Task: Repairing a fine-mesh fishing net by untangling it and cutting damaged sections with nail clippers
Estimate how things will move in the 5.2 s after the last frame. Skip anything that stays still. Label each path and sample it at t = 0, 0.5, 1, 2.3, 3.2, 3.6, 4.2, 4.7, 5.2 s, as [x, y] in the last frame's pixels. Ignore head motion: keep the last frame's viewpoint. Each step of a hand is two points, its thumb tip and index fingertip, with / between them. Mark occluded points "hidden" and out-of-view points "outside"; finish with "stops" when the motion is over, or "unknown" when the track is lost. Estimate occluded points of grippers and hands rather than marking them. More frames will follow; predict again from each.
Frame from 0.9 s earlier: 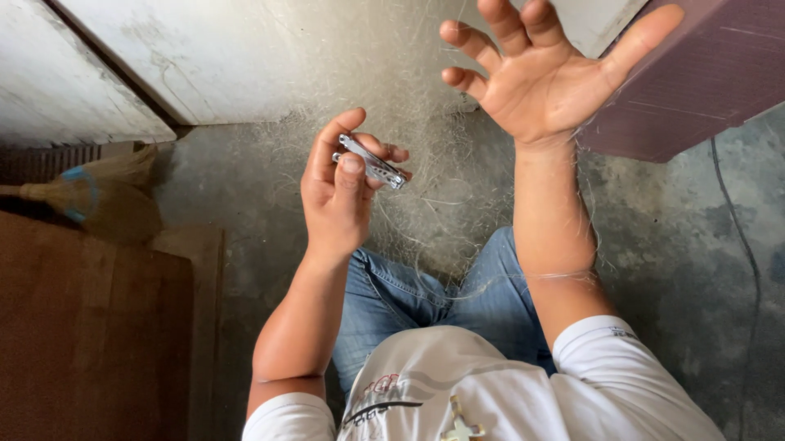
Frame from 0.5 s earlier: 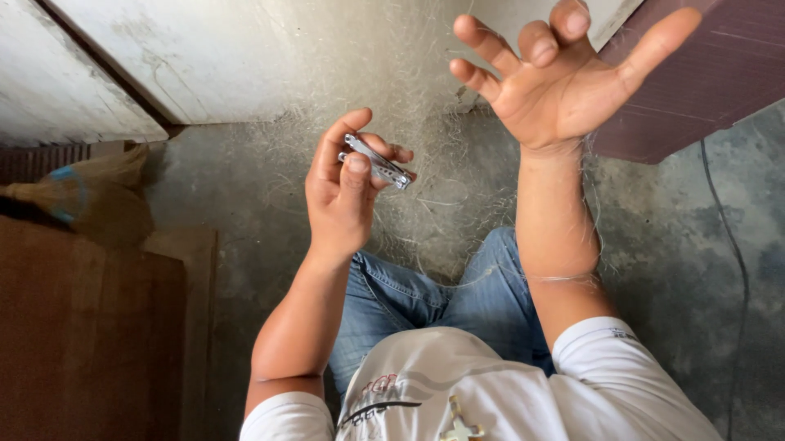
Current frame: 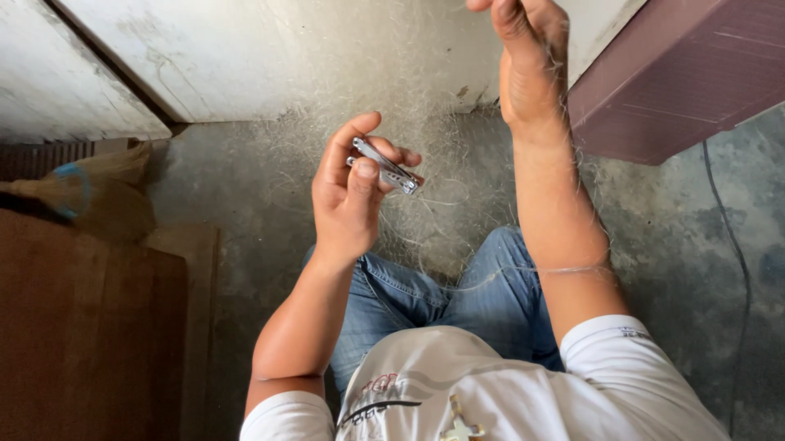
silver nail clippers: [385, 167] [390, 169] [365, 167] [385, 164] [416, 187] [419, 195] [419, 185] [391, 161] [400, 166]
translucent fine-mesh fishing net: [411, 110] [401, 108] [394, 107] [400, 106] [394, 105] [387, 109] [391, 109] [405, 108] [407, 107]
left hand: [366, 163]/[374, 121] [371, 165]/[378, 123] [344, 168]/[352, 121] [359, 174]/[364, 120] [428, 224]/[389, 161] [435, 229]/[399, 169] [429, 223]/[388, 158] [377, 199]/[359, 137] [385, 201]/[367, 137]
right hand: [501, 4]/[479, 7] [438, 8]/[361, 42] [469, 12]/[461, 24] [538, 38]/[548, 28] [559, 83]/[565, 64] [590, 145]/[554, 86] [629, 91]/[574, 52] [610, 80]/[554, 42] [593, 95]/[532, 62]

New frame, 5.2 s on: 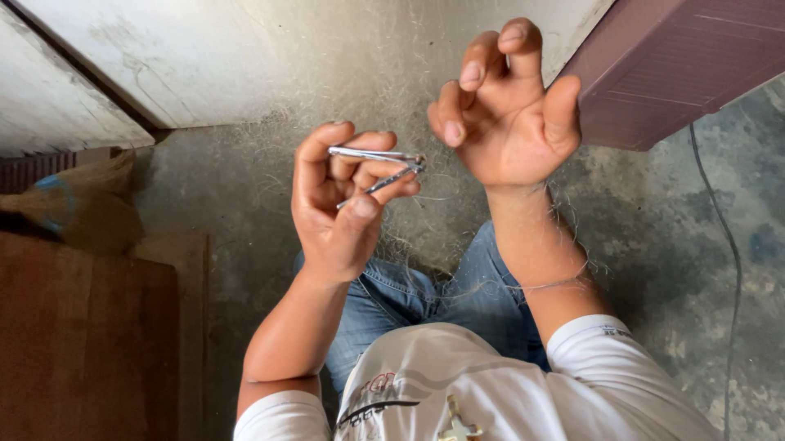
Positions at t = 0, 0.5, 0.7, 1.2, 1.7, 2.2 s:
silver nail clippers: [380, 164] [388, 193] [394, 198] [393, 202] [376, 205] [366, 203]
left hand: [367, 201]/[345, 136] [388, 227]/[349, 171] [400, 235]/[359, 188] [402, 231]/[382, 226] [375, 234]/[372, 229] [370, 232]/[363, 229]
right hand: [571, 83]/[508, 52] [573, 94]/[509, 55] [565, 95]/[502, 58] [550, 107]/[492, 69] [423, 175]/[435, 152] [410, 169]/[405, 174]

